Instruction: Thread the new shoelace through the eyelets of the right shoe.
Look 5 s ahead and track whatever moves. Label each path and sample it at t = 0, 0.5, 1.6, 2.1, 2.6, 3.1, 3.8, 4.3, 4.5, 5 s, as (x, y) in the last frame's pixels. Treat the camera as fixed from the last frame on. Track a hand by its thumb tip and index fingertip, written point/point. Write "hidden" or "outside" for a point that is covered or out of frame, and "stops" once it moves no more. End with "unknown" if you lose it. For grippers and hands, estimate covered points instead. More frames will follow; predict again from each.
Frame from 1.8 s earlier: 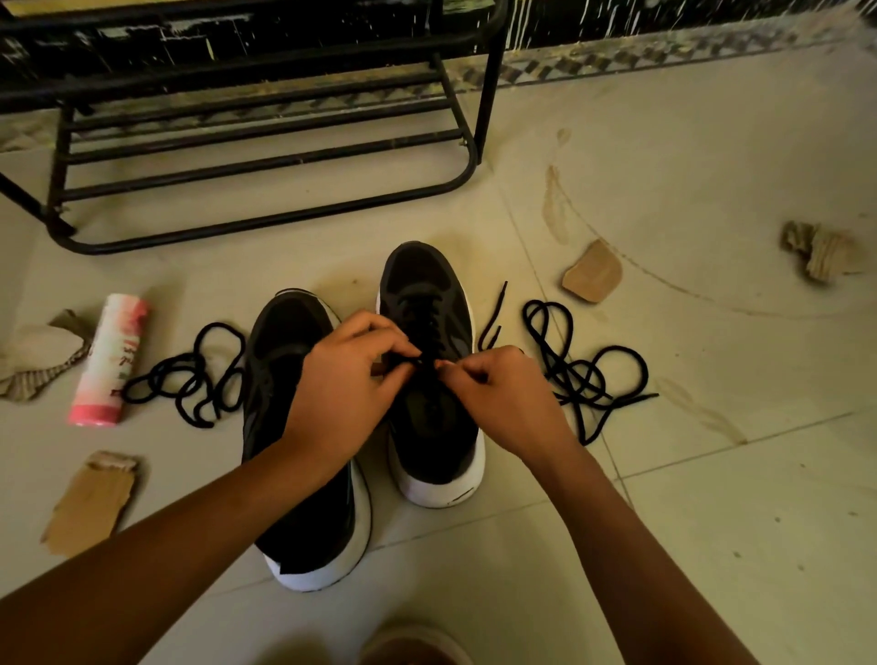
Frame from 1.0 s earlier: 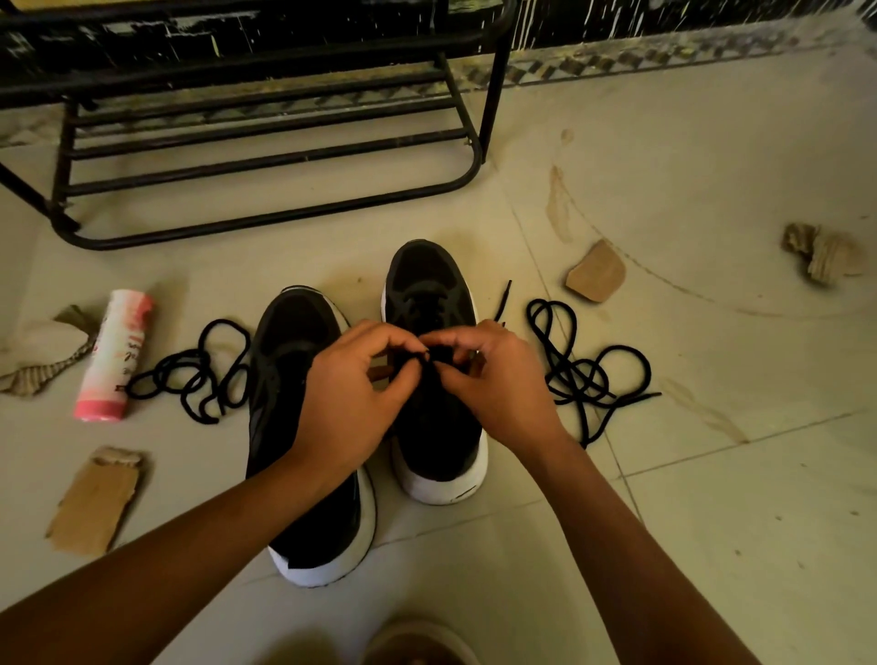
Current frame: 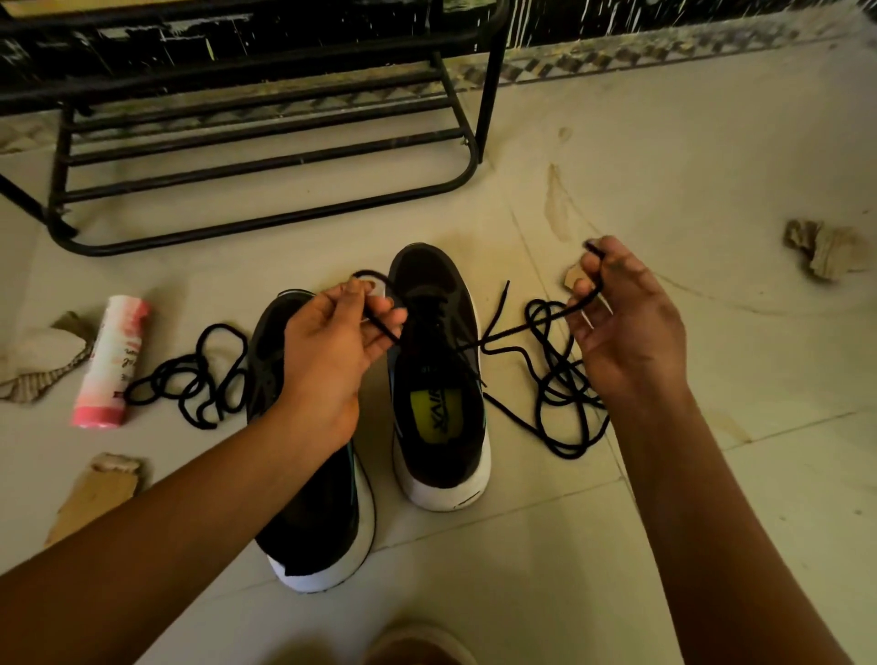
black shoelace: (459, 346) (422, 282) (467, 305) (468, 295) (436, 351) (445, 359) (441, 361) (423, 349) (435, 332) (431, 318)
left hand: (357, 280)/(379, 283) (444, 217)/(474, 225) (455, 340)/(463, 327) (444, 317)/(438, 280) (283, 330)/(282, 329) (403, 365)/(441, 340) (401, 303)/(403, 340) (416, 293)/(432, 314) (423, 295)/(453, 313) (415, 299)/(454, 311)
right hand: (593, 256)/(594, 241) (429, 317)/(407, 312) (460, 285)/(447, 270) (476, 263)/(458, 259) (524, 319)/(509, 334) (451, 381)/(461, 361) (482, 373)/(487, 364) (428, 355)/(446, 342) (429, 311)/(447, 300) (428, 291)/(448, 278)

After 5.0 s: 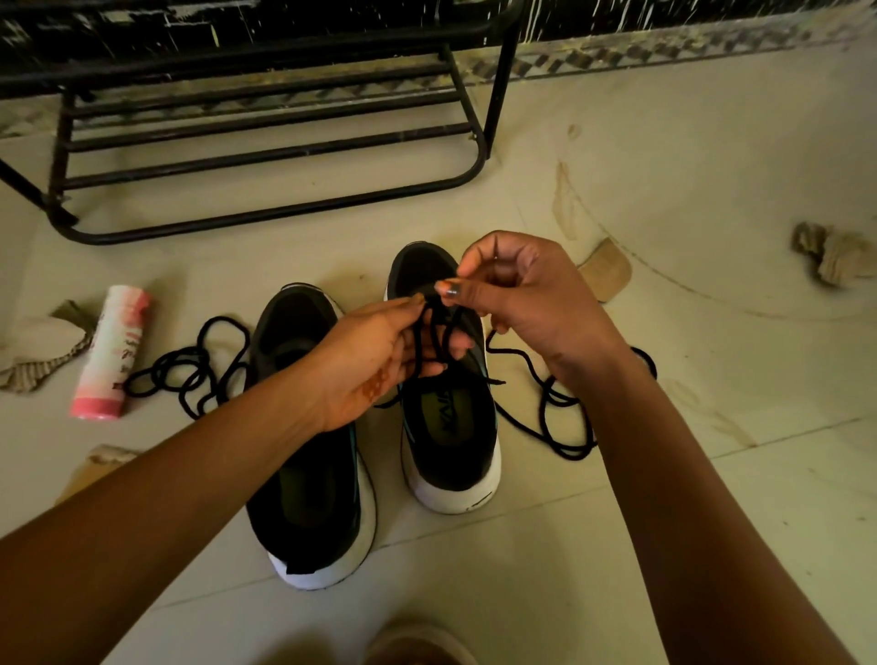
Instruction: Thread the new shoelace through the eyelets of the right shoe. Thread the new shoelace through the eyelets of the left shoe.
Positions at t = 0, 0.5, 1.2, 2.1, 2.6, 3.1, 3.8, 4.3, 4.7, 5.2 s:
black shoelace: (436, 315) (452, 320) (435, 333) (430, 354) (406, 353) stops
black shoelace: (193, 366) (193, 366) (193, 366) (193, 366) (193, 366) (193, 366) (193, 366) (41, 364) hidden hidden
left hand: (423, 296)/(462, 309) (447, 321)/(459, 336) (405, 332)/(399, 309) (355, 368)/(351, 345) (377, 325)/(398, 305) (169, 303)/(184, 293) (231, 329)/(248, 300) (205, 333)/(216, 305) (50, 109)/(3, 50) outside
right hand: (438, 288)/(458, 276) (463, 300)/(471, 290) (467, 319)/(471, 309) (509, 349)/(533, 343) (460, 309)/(468, 296) (317, 300)/(307, 277) (229, 315)/(208, 311) (232, 318)/(215, 302) (172, 231)/(157, 235) (265, 261)/(242, 262)

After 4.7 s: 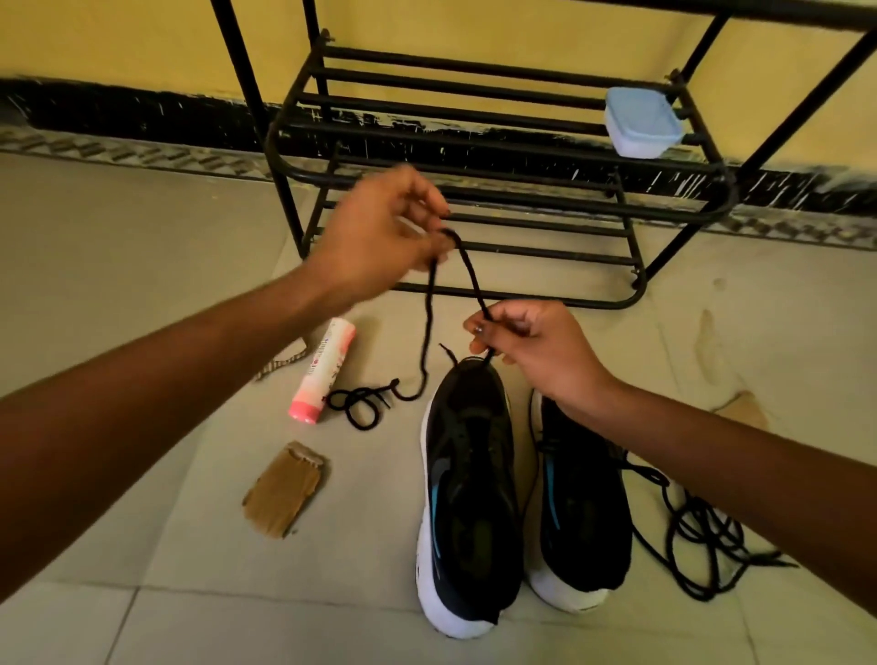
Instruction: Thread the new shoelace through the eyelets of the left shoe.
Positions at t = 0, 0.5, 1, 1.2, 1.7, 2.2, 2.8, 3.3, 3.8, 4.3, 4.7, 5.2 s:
black shoelace: (429, 308) (416, 261) (483, 284) (468, 298) (460, 312) (454, 323) (448, 332) (465, 335) (454, 348) (451, 345) (498, 346) (484, 340)
left hand: (450, 238)/(451, 207) (443, 180)/(473, 178) (479, 62)/(516, 54) (379, 148)/(405, 141) (301, 183)/(298, 183) (285, 204)/(275, 205) (283, 233)/(280, 229) (277, 244)/(262, 243) (267, 279)/(255, 261) (348, 210)/(346, 200) (489, 317)/(495, 312) (496, 382)/(469, 363)
right hand: (468, 320)/(459, 322) (523, 358)/(509, 356) (465, 397)/(446, 403) (538, 376)/(520, 381) (577, 380)/(555, 385) (592, 389)/(575, 385) (610, 386)/(602, 385) (636, 399)/(636, 400) (638, 408)/(637, 409) (610, 389)/(602, 383) (522, 370)/(526, 358) (483, 367)/(489, 357)

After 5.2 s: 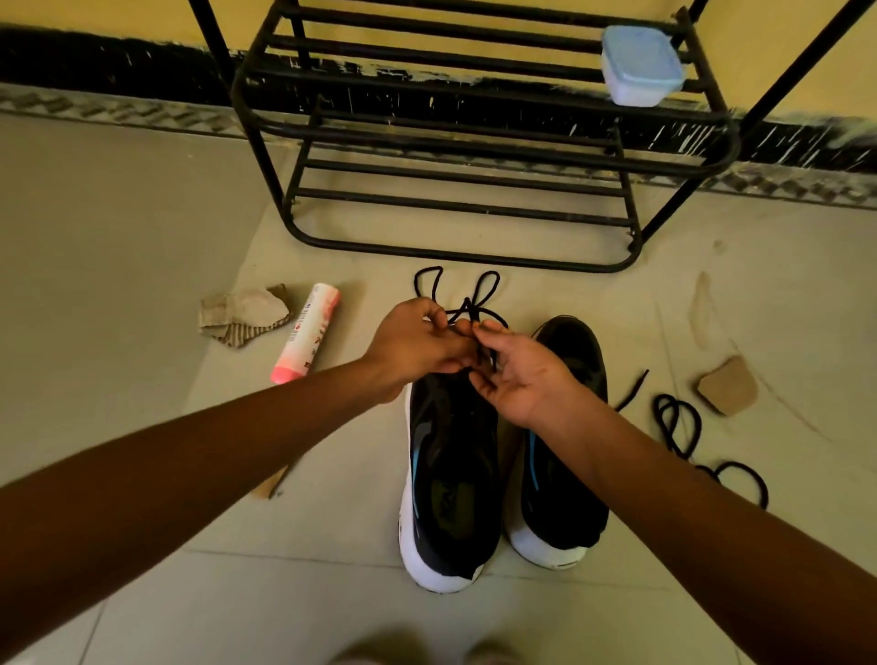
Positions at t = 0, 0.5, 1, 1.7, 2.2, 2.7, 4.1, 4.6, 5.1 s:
left hand: (478, 346)/(450, 326) (464, 353)/(445, 331) (429, 363)/(436, 358) (428, 370)/(437, 368) (420, 373)/(434, 369) (427, 371)/(436, 367) (434, 385)/(442, 379) (435, 382)/(438, 375) (464, 456)/(434, 395)
right hand: (466, 331)/(471, 321) (469, 335)/(475, 324) (463, 385)/(472, 362) (438, 401)/(445, 385) (439, 404)/(444, 384) (437, 406)/(443, 385) (447, 391)/(443, 389) (443, 393)/(445, 392) (455, 399)/(455, 399)

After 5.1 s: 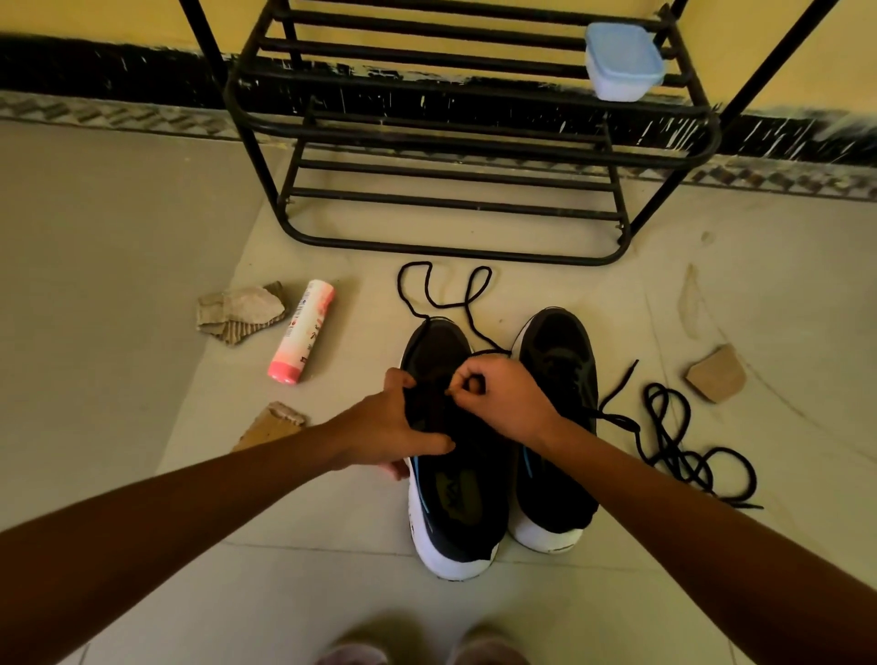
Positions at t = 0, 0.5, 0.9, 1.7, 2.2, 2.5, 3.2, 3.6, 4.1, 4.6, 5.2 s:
black shoelace: (449, 302) (450, 301) (447, 313) (442, 348) (444, 348) (450, 355) (458, 357) (459, 339) (450, 289) (437, 284) (443, 284)
left hand: (456, 443)/(427, 385) (448, 437)/(416, 386) (449, 433)/(413, 414) (446, 429)/(420, 419) (431, 426)/(427, 417) (426, 427)/(421, 425) (429, 327)/(430, 341) (435, 319)/(439, 310) (430, 332)/(451, 312) (475, 407)/(476, 385) (479, 398)/(479, 381)
right hand: (448, 389)/(447, 390) (436, 388)/(434, 385) (461, 460)/(469, 452) (441, 426)/(443, 403) (431, 402)/(444, 408) (464, 437)/(470, 443) (495, 372)/(478, 378) (590, 249)/(601, 235) (532, 286)/(536, 278) (497, 383)/(503, 379) (499, 389)/(498, 376)

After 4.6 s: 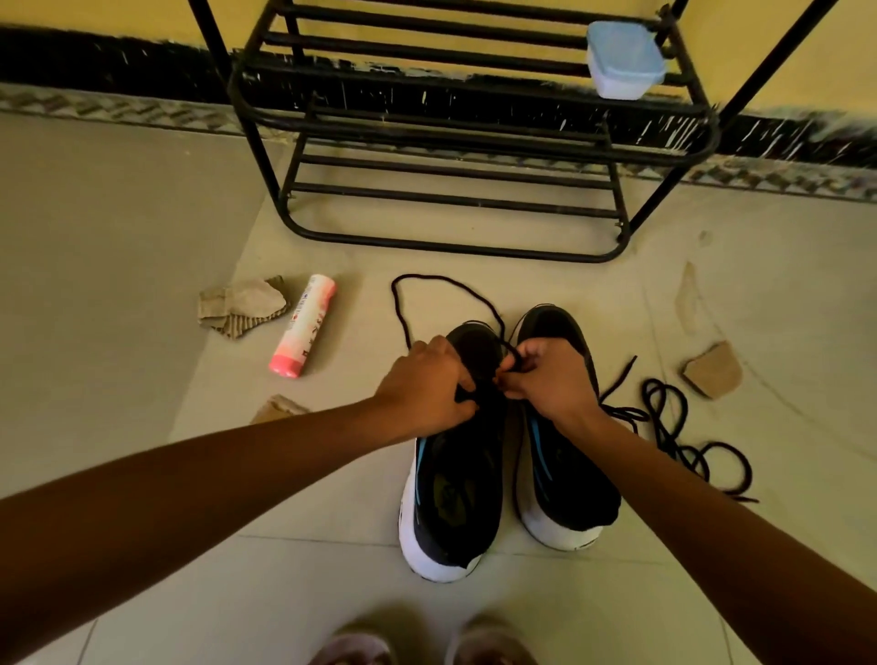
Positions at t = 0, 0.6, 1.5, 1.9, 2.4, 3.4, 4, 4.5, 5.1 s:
black shoelace: (438, 280) (444, 279) (445, 277) (447, 277) (448, 277) (448, 280) (441, 517) (401, 516) (429, 443)
black sneaker with white sole: (454, 450) (454, 449) (453, 451) (453, 452) (453, 452) (455, 445) (445, 437) stops
left hand: (476, 400)/(478, 380) (480, 392)/(480, 376) (480, 381)/(475, 375) (479, 382)/(477, 378) (477, 389)/(476, 379) (446, 370)/(447, 372) (405, 608)/(418, 618) (435, 377)/(410, 389) (405, 340)/(415, 343)
right hand: (498, 377)/(505, 373) (500, 383)/(499, 370) (487, 386)/(494, 369) (495, 384)/(496, 369) (495, 383)/(493, 369) (450, 451)/(469, 415) (456, 425)/(472, 434) (454, 428)/(467, 431) (478, 357)/(470, 338)

